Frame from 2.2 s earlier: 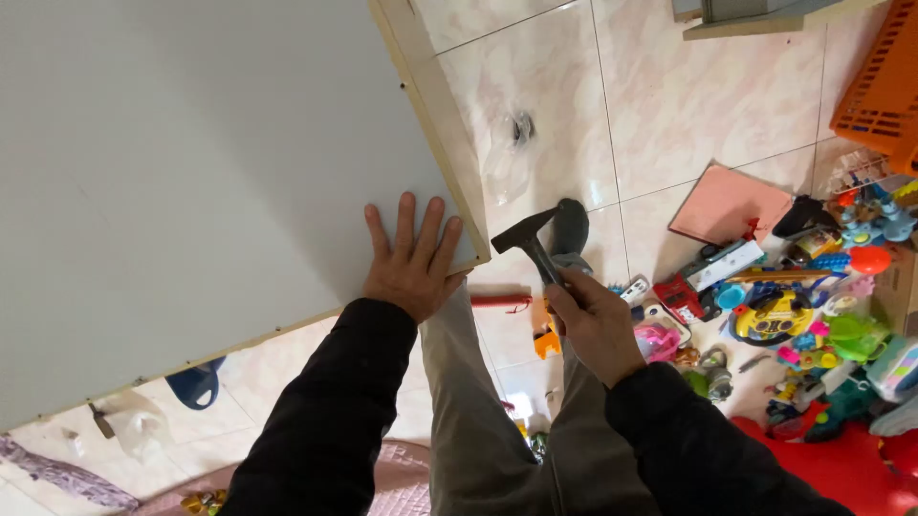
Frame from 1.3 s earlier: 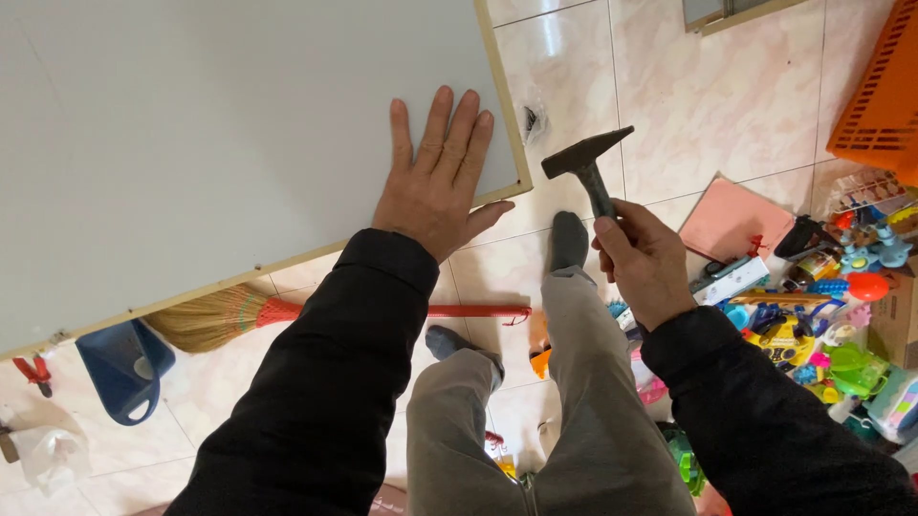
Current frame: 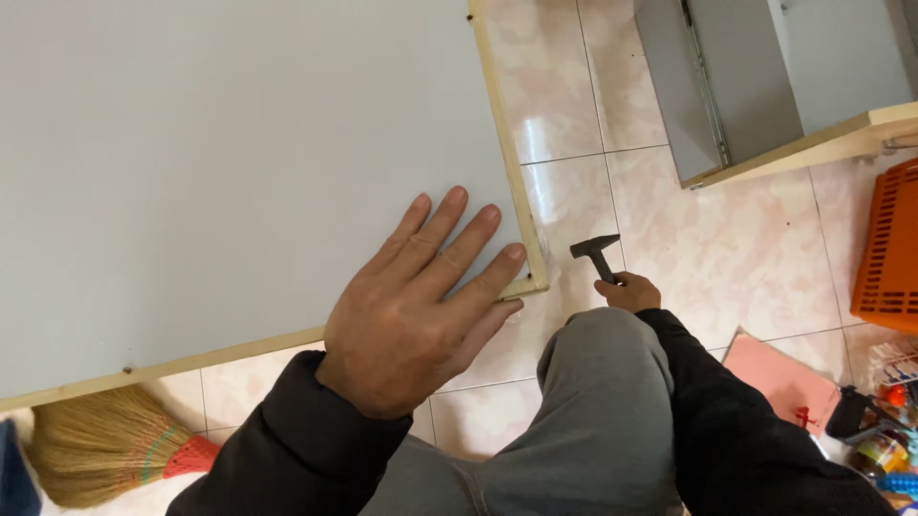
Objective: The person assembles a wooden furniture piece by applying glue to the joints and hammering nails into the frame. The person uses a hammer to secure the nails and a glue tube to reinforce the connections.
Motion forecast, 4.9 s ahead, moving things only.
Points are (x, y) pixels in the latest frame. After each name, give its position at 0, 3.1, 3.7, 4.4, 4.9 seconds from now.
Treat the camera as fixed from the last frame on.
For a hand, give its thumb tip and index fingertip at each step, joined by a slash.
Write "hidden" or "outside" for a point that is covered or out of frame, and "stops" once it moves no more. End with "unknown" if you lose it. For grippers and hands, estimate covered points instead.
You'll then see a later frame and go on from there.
small white glue bottle: hidden outside (774, 13) (678, 104) (660, 168)
right hand: (598, 283)/(603, 293) outside unknown

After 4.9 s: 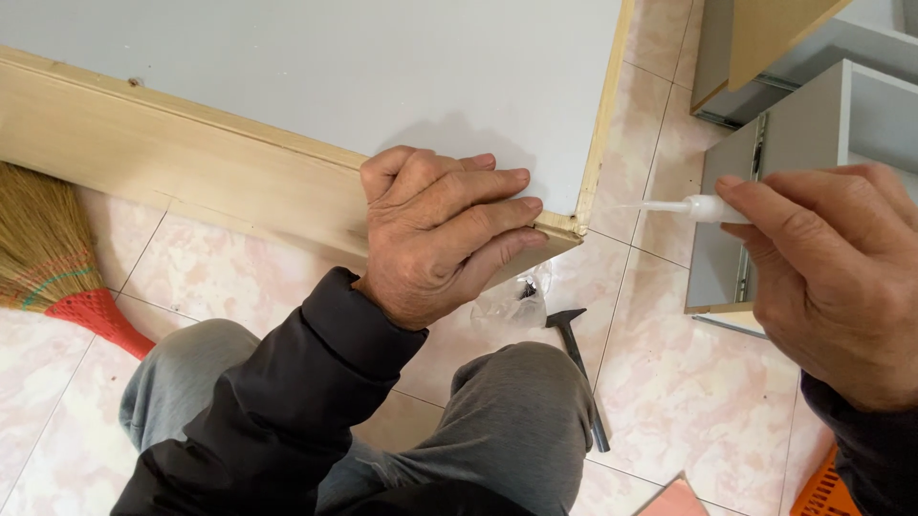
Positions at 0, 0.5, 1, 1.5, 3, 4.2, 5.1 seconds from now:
small white glue bottle: (714, 209) (718, 212) (731, 202) (742, 192) (740, 183) (748, 186) (753, 187)
right hand: (732, 197)/(727, 183) (746, 194)/(731, 184) (791, 183)/(749, 173) (854, 180)/(760, 158) (830, 177)/(758, 140) (825, 188)/(765, 145) (819, 201)/(767, 144)

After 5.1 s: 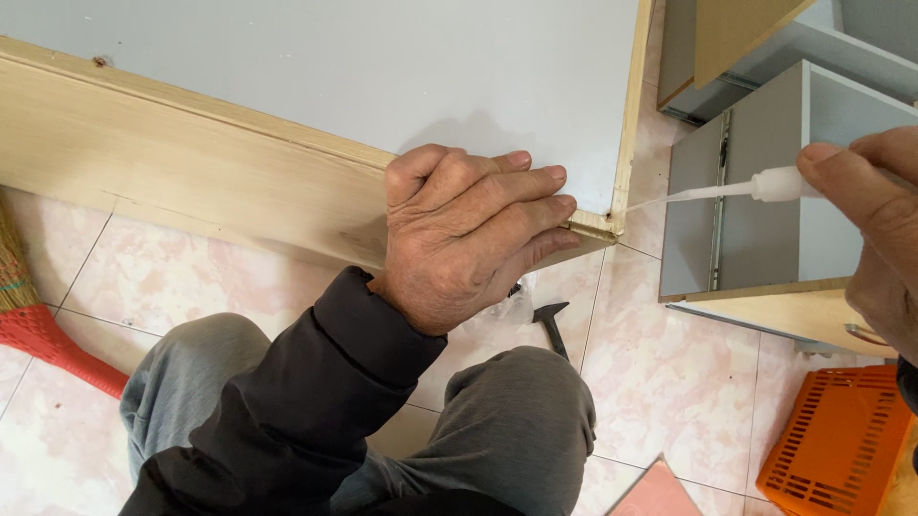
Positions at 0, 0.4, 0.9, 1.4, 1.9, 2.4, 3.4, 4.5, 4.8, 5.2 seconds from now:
small white glue bottle: (786, 183) (788, 183) (675, 177) (488, 168) (224, 86) (328, 80) (332, 95) (280, 82) stops
left hand: (589, 225)/(567, 210) (590, 224)/(567, 210) (579, 232)/(556, 210) (417, 231)/(362, 173) (300, 243)/(271, 180) (200, 214)/(146, 184) (81, 125)/outside (54, 133)/outside (53, 135)/outside (50, 132)/outside

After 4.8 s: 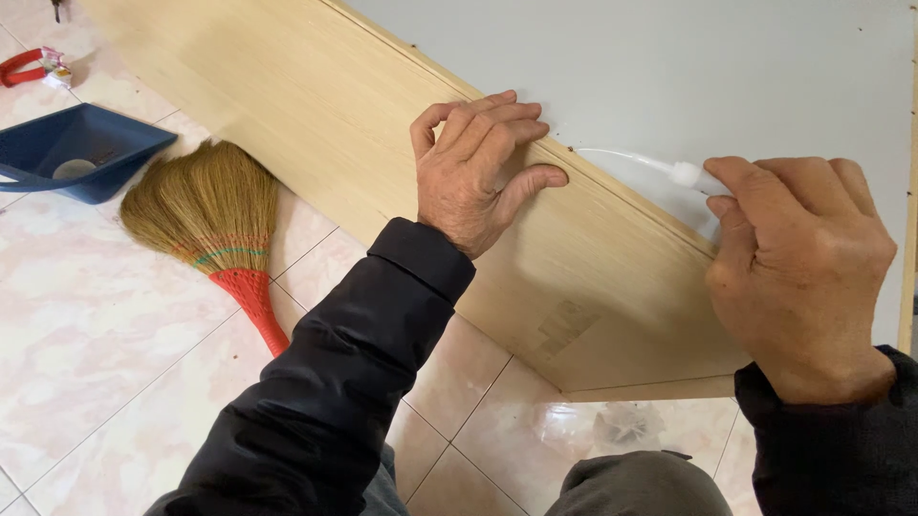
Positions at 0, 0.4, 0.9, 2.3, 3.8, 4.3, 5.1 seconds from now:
small white glue bottle: (701, 179) (698, 177) (704, 174) (705, 174) (833, 478) (752, 502) (756, 501)
right hand: (743, 194)/(712, 169) (736, 194)/(712, 165) (740, 185)/(716, 165) (742, 186)/(717, 165) (828, 468)/(852, 477) (747, 493)/(766, 501) (761, 498)/(769, 497)

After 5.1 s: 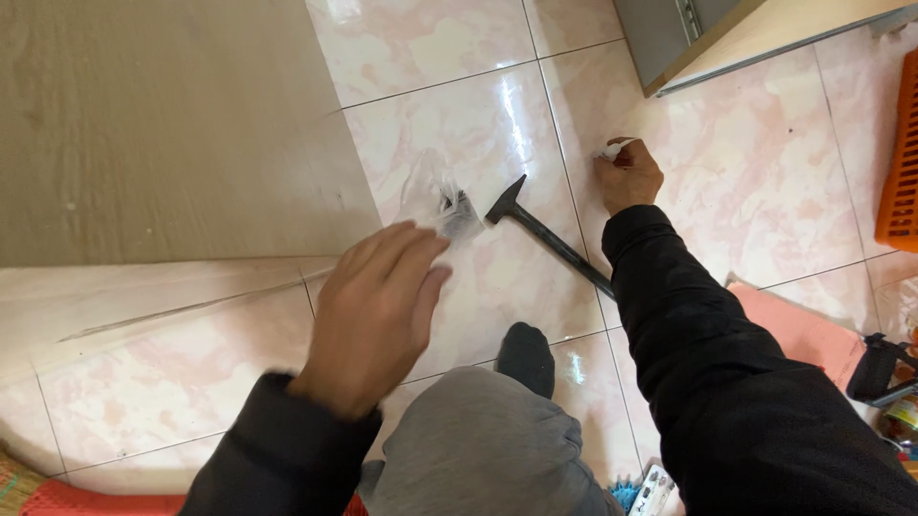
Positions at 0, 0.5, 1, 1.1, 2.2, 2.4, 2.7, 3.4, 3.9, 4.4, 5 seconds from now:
dark metal hammer: (546, 236) (546, 236) (538, 226) (537, 225) (530, 229) (532, 227) (530, 229) (520, 244) (516, 257) stops
left hand: (441, 270)/(443, 245) (441, 224)/(442, 209) (452, 232)/(456, 224) (453, 232)/(455, 227) (448, 259)/(446, 263) (442, 268)/(439, 267) (414, 291)/(416, 289) unknown
right hand: (601, 157)/(607, 147) (615, 196)/(641, 182) (558, 258)/(565, 238) (559, 259)/(565, 239) (555, 260)/(563, 234) (556, 259)/(563, 234) (555, 260)/(560, 237) (533, 281)/(546, 268) (526, 298)/(539, 285) (520, 306)/(535, 290) (533, 297)/(546, 284)

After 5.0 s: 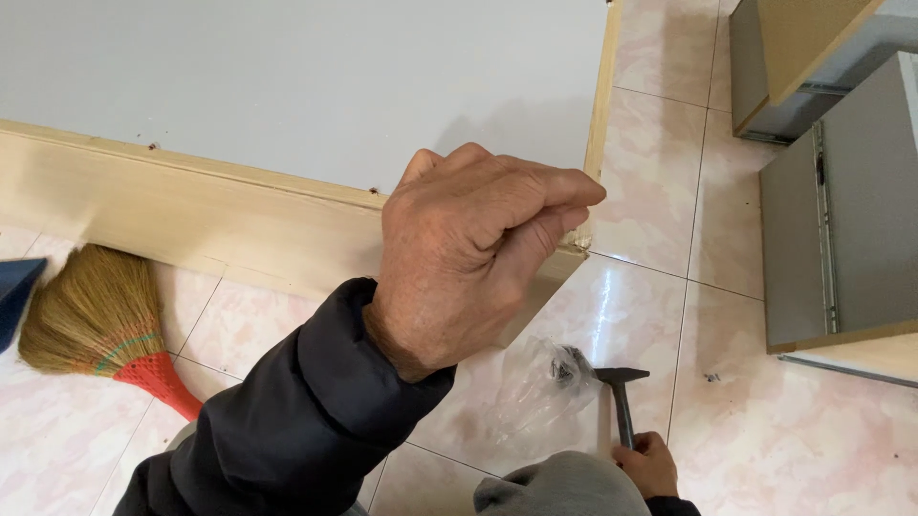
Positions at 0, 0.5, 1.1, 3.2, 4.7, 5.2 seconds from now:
dark metal hammer: (622, 410) (774, 314) (747, 196) (777, 216) (751, 204) (721, 215)
small dark nail: (573, 212) (573, 204) (570, 211) (553, 223) stops
left hand: (571, 203)/(593, 206) (563, 216)/(551, 162) (554, 228)/(536, 167) (541, 235)/(511, 246) (513, 225)/(507, 245) (507, 221)/(506, 241)
right hand: (616, 449)/(629, 447) (768, 390)/(808, 337) (824, 301)/(833, 201) (832, 325)/(865, 231) (826, 317)/(831, 221) (826, 321)/(830, 219)

